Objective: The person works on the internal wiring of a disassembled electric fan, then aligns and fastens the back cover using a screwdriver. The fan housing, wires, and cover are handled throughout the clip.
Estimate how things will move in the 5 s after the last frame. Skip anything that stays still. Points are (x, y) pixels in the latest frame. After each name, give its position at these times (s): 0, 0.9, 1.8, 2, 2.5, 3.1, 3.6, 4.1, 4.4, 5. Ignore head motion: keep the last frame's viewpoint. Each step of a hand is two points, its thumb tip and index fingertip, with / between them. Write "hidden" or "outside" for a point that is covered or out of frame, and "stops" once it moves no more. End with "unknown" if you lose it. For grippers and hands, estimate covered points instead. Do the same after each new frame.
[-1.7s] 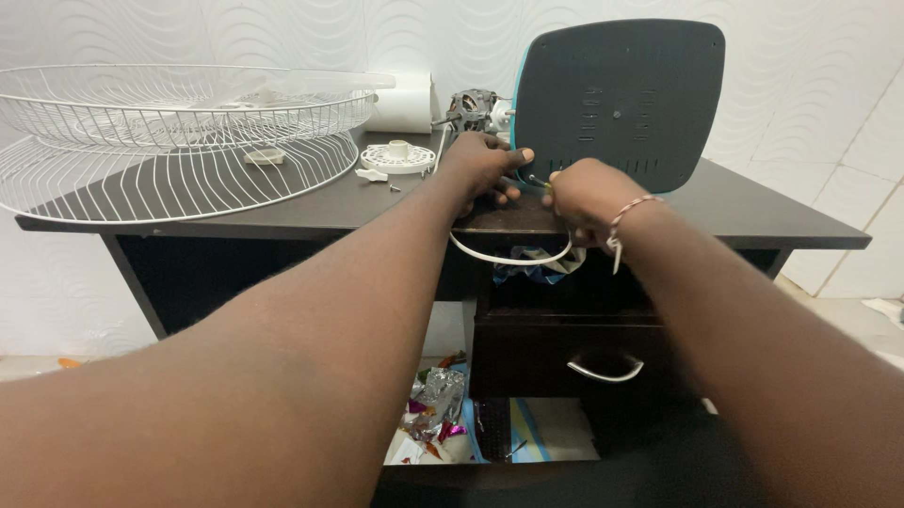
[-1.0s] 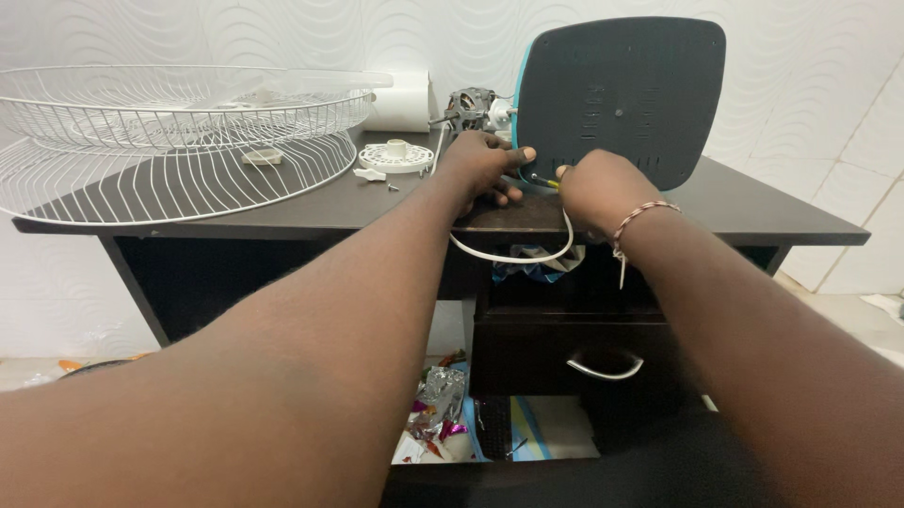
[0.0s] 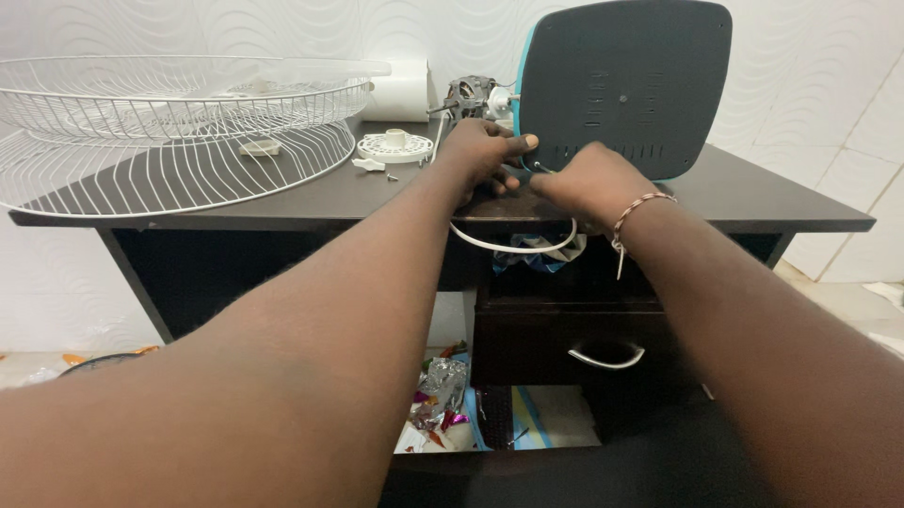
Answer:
yellow-handled screwdriver: (551, 172) (554, 172) (553, 177) (554, 176) (585, 140) (595, 140) (567, 159) (533, 192) (506, 198) (584, 183)
left hand: (534, 140)/(522, 149) (533, 140)/(521, 149) (532, 140)/(516, 145) (530, 138)/(515, 145) (531, 141)/(512, 144) (503, 146)/(490, 141) (388, 157)/(399, 156) (380, 182)/(377, 172) (381, 172)/(376, 172) (476, 107)/(456, 118)
right hand: (547, 184)/(569, 198) (553, 180)/(576, 183) (552, 161)/(556, 196) (559, 158)/(559, 187) (584, 127)/(590, 157) (594, 147)/(594, 129) (577, 162)/(564, 150) (539, 194)/(534, 183) (534, 201)/(519, 170) (539, 174)/(541, 165)

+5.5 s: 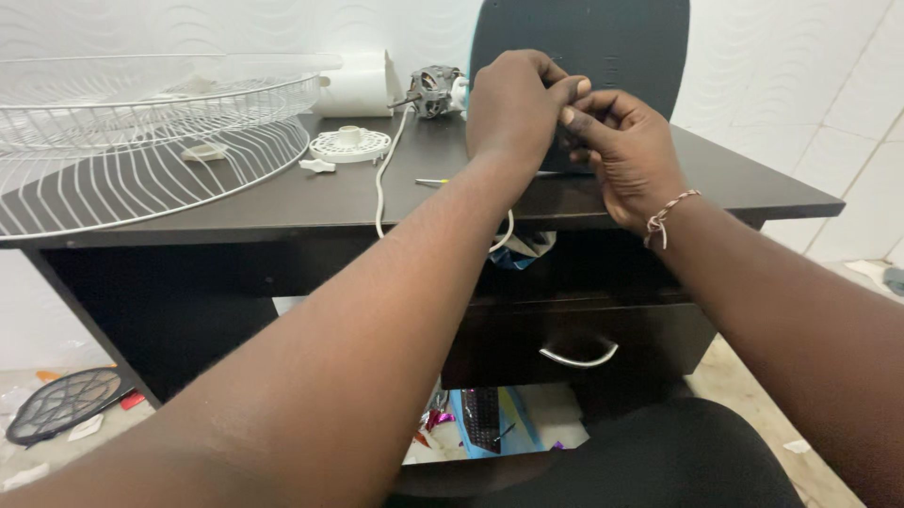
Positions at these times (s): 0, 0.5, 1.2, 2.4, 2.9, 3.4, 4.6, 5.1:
black vented fan base cover: (586, 71) (586, 71) (586, 71) (570, 77) (567, 83) (563, 90) (614, 77) (633, 127)
small silver screw: hidden hidden (617, 102) (589, 101) hidden hidden hidden hidden
left hand: (585, 82)/(567, 93) (599, 78)/(577, 85) (608, 100)/(607, 96) outside unknown
right hand: (566, 113)/(574, 104) (594, 96)/(593, 95) (617, 97)/(628, 102) (595, 105)/(603, 100) (589, 109)/(598, 104) (582, 115)/(586, 114) (585, 116)/(593, 106) (572, 187)/(573, 178)

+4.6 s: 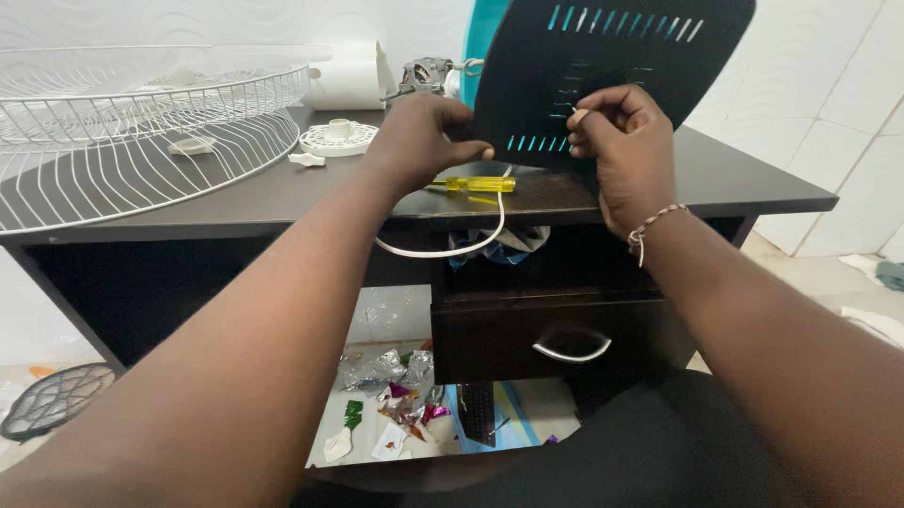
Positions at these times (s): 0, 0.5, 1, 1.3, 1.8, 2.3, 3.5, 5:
black vented fan base cover: (607, 73) (625, 125) (628, 121) (628, 122) (616, 110) (606, 99) (575, 78) (576, 73)
left hand: (486, 154)/(468, 137) (481, 148)/(478, 135) (485, 142)/(482, 127) (488, 146)/(477, 131) (484, 158)/(471, 139) (482, 160)/(467, 148) (480, 152)/(458, 155) (479, 146)/(449, 117)
right hand: (576, 113)/(584, 103) (562, 186)/(563, 176) (562, 182)/(566, 173) (561, 180)/(565, 174) (568, 168)/(572, 161) (704, 106)/(693, 107) (658, 84)/(670, 83) (676, 78)/(665, 76)

